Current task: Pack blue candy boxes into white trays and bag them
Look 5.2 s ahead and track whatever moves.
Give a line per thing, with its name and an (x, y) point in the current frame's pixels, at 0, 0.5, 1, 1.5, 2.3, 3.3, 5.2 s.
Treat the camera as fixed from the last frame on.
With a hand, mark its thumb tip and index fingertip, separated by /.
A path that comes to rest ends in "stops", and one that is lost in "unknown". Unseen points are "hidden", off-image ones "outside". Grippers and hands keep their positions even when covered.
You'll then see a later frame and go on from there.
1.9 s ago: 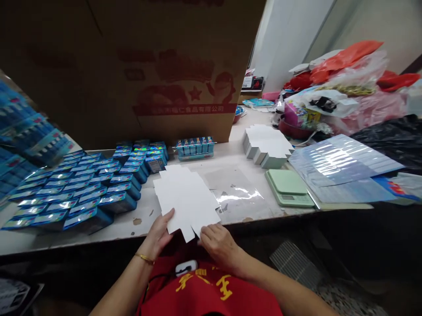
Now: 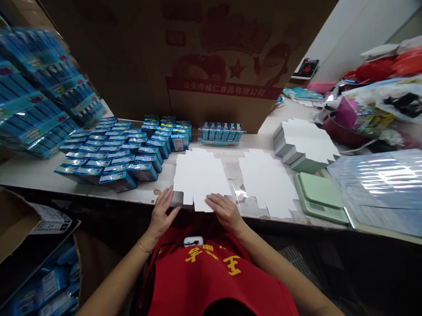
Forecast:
white and blue folding cardboard tray: (200, 179) (199, 182) (197, 184) (204, 184) (199, 180) (200, 172) (192, 189)
left hand: (177, 206)/(174, 190) (181, 207)/(187, 200) (182, 204)/(187, 203) (194, 205)/(190, 210) (198, 200)/(197, 203) (196, 192)/(197, 194) (179, 176)/(171, 171)
right hand: (216, 206)/(205, 201) (210, 213)/(198, 209) (208, 216)/(196, 213) (217, 214)/(209, 208) (204, 204)/(205, 204) (209, 201)/(205, 185) (197, 223)/(195, 223)

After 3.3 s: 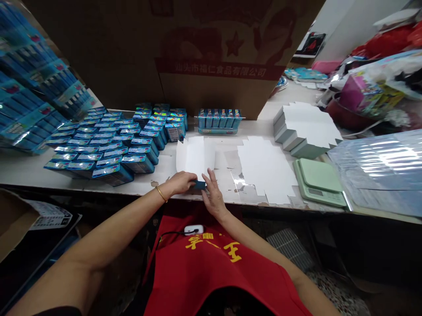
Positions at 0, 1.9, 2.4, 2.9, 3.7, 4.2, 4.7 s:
white and blue folding cardboard tray: (196, 162) (189, 179) (193, 199) (196, 203) (197, 203) (199, 206) (197, 208)
left hand: (194, 183)/(194, 184) (175, 167)/(167, 162) (174, 181)/(179, 171) unknown
right hand: (206, 191)/(202, 175) (195, 213)/(193, 213) (190, 183)/(182, 177) (202, 170)/(195, 170) (202, 171)/(201, 167) (196, 172)/(197, 173) (196, 178)/(192, 175)

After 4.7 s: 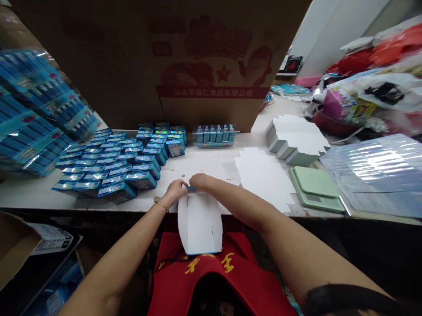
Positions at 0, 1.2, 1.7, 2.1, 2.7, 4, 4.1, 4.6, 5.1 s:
white and blue folding cardboard tray: (200, 221) (196, 188) (197, 188) (198, 187) (199, 194) (192, 193) (190, 193) stops
left hand: (189, 190)/(188, 186) (199, 210)/(200, 196) (195, 202)/(191, 203) (192, 192)/(189, 188) (190, 184)/(191, 183) (183, 197)/(183, 190) (179, 196)/(178, 187) (169, 174)/(164, 166) (173, 151)/(165, 147)
right hand: (198, 191)/(194, 188) (217, 184)/(218, 180) (205, 200)/(208, 198) (209, 179)/(207, 176) (210, 188)/(207, 181) (193, 188)/(200, 173) (191, 180)/(199, 164) (173, 134)/(183, 123) (175, 133)/(175, 131)

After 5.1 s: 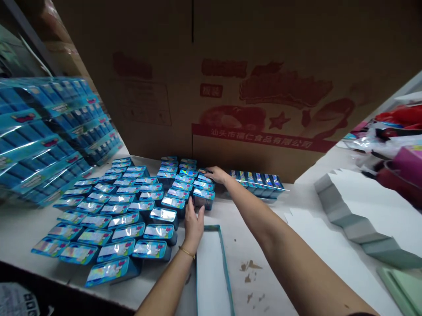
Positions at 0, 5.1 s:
row of four blue candy boxes: (204, 189) (206, 294)
left hand: (202, 206)/(191, 196) outside/(198, 275)
right hand: (204, 175)/(203, 172) (222, 279)/(209, 242)

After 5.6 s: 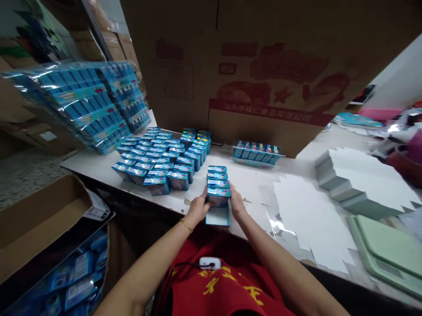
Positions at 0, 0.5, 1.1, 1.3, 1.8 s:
white and blue folding cardboard tray: (218, 206) (203, 209) (203, 209) (211, 215) (217, 205)
pair of blue candy boxes: (179, 178) (177, 179) (205, 202) (219, 217) (216, 209)
left hand: (212, 204)/(208, 188) (173, 204)/(170, 196) (188, 219)/(188, 211) (200, 220)/(201, 212) (199, 210)/(198, 202)
right hand: (231, 183)/(225, 179) (174, 183)/(181, 166) (206, 213)/(203, 183) (224, 232)/(217, 207) (211, 225)/(207, 198)

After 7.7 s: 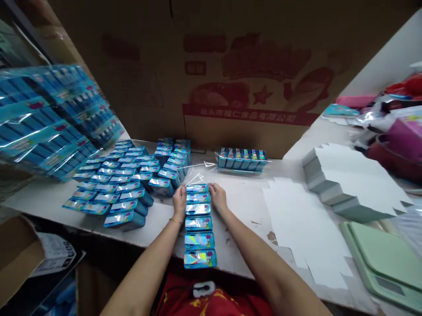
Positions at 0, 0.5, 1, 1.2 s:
white and blue folding cardboard tray: (200, 233) (207, 265) (208, 272) (210, 275)
row of four blue candy boxes: (198, 207) (205, 231) (206, 236) (206, 238)
pair of blue candy boxes: (200, 250) (209, 296) (210, 300) (211, 302)
clear plastic bag: (198, 178) (203, 188) stops
left hand: (184, 185)/(185, 184) (196, 204)/(196, 208) (192, 214)/(192, 214) (192, 214)/(192, 213)
right hand: (208, 183)/(207, 186) (218, 202)/(214, 209) (218, 210)/(216, 216) (219, 211)/(217, 216)

